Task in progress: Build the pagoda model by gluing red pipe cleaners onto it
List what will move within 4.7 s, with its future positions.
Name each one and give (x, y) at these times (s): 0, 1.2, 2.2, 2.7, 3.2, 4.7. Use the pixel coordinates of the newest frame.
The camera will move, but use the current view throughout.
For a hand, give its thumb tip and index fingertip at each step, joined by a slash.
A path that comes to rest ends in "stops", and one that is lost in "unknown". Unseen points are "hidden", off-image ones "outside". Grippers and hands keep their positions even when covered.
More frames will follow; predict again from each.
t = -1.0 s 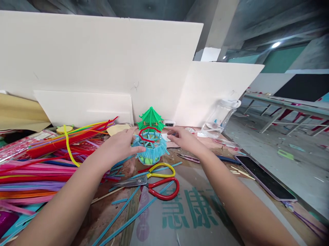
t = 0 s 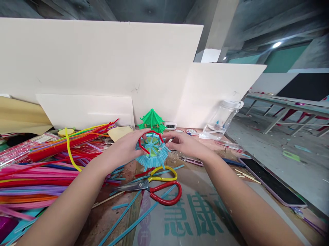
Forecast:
blue pagoda model with red rim: (153, 150) (160, 159) stops
left hand: (147, 149)/(153, 131) (150, 153)/(163, 136) (151, 152)/(160, 132) (152, 155)/(160, 126) stops
right hand: (165, 145)/(160, 138) (159, 140)/(158, 141) (162, 143)/(161, 136) (163, 138)/(160, 136) (162, 139)/(160, 141) (163, 135)/(162, 138)

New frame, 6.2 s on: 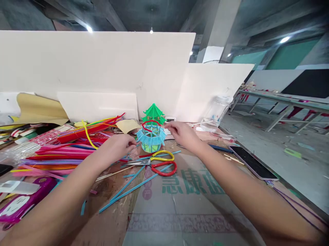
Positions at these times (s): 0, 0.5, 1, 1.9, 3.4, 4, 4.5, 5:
red pipe cleaner length: (145, 156) hidden hidden (156, 144) (158, 124) stops
left hand: (135, 146)/(136, 147) (133, 157)/(137, 158) (140, 156)/(140, 158) (150, 147)/(150, 149) (158, 137)/(158, 124) (155, 138)/(150, 143) (145, 131)/(150, 126) (151, 128)/(153, 119)
right hand: (169, 128)/(165, 129) (169, 160)/(165, 154) (163, 165)/(161, 164) (157, 146)/(152, 145) (164, 124)/(162, 124) stops

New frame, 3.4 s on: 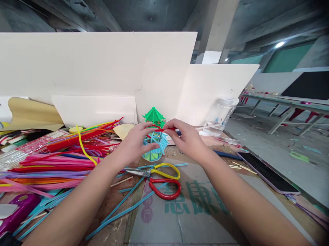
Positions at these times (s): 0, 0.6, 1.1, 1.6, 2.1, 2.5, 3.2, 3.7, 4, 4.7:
red pipe cleaner length: (159, 130) (162, 129) (159, 130) (160, 129) (166, 128) (166, 127) (163, 132) (162, 130) (156, 134) (152, 137)
left hand: (159, 145)/(158, 129) (155, 147)/(150, 153) (144, 138)/(149, 132) (151, 135)/(153, 124) (153, 144)/(148, 125) (152, 144)/(149, 125) (158, 145)/(155, 145) (154, 139)/(154, 147) (149, 139)/(154, 135) (148, 136)/(147, 137)
right hand: (166, 130)/(163, 131) (167, 129)/(165, 130) (167, 130)/(163, 131) (166, 130)/(162, 131) (169, 131)/(169, 132) (168, 130)/(169, 131) (166, 133)/(167, 134) (167, 131)/(166, 132) (162, 134)/(160, 136) (158, 137)/(153, 136)

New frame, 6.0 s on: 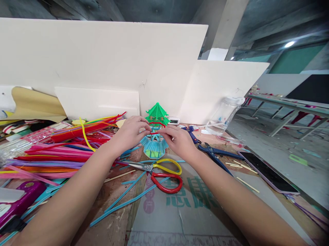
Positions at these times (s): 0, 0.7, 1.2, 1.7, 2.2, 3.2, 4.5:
red pipe cleaner length: (155, 133) (155, 133) (156, 134) (156, 134) (156, 134) (156, 134) (176, 129)
left hand: (150, 131)/(151, 133) (151, 132)/(150, 133) (152, 132)/(149, 134) (152, 132)/(150, 133) (152, 132)/(150, 133) (152, 132)/(151, 132) (168, 130)/(169, 133)
right hand: (162, 133)/(157, 133) (163, 134)/(159, 134) (163, 136)/(160, 136) (163, 136)/(159, 136) (163, 136)/(159, 136) (161, 135)/(160, 135) (170, 127)/(170, 127)

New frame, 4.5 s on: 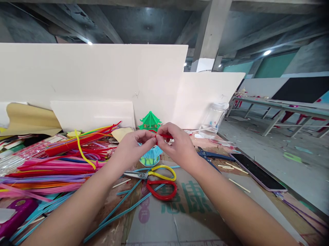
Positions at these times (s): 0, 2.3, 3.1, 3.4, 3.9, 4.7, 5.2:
red and yellow handled scissors: (150, 177) (173, 158) (174, 160) (177, 153) (154, 182) (154, 185) (154, 185)
red pipe cleaner length: (164, 137) (159, 136) (159, 135) (156, 134) (156, 134) (160, 134) (168, 137)
short red pipe cleaner snippet: hidden hidden hidden (149, 130) (140, 124) (141, 128) (144, 131)
left hand: (157, 138)/(158, 141) (153, 138)/(153, 141) (154, 139)/(154, 142) (148, 132)/(147, 135) (139, 127)/(138, 128) (138, 130)/(139, 133) (142, 133)/(142, 135)
right hand: (159, 135)/(158, 135) (174, 163)/(159, 152) (166, 164)/(163, 152) (167, 156)/(167, 148) (163, 192)/(149, 177) (163, 140)/(157, 138) (175, 133)/(173, 135)

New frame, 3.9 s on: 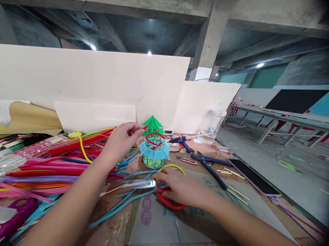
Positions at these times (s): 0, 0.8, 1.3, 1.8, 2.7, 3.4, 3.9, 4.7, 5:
blue hot glue gun: (180, 141) (180, 141) (180, 141) (181, 141) (189, 125) (182, 136) stops
red pipe cleaner length: (161, 138) (162, 138) (171, 141) (174, 168) stops
short red pipe cleaner snippet: (145, 128) (146, 132) (149, 135) (145, 137) (161, 159) (156, 156) stops
left hand: (145, 130)/(143, 131) (144, 133)/(144, 136) (147, 136)/(146, 138) (145, 139)/(146, 141) (157, 156)/(157, 160) (154, 154)/(153, 158) stops
right hand: (165, 195)/(152, 179) (165, 144)/(159, 141) (178, 138)/(175, 140) (182, 146)/(184, 143) (183, 131)/(180, 132) (176, 143)/(177, 147) (176, 143)/(180, 147) (175, 143)/(174, 142) (174, 143)/(173, 141)

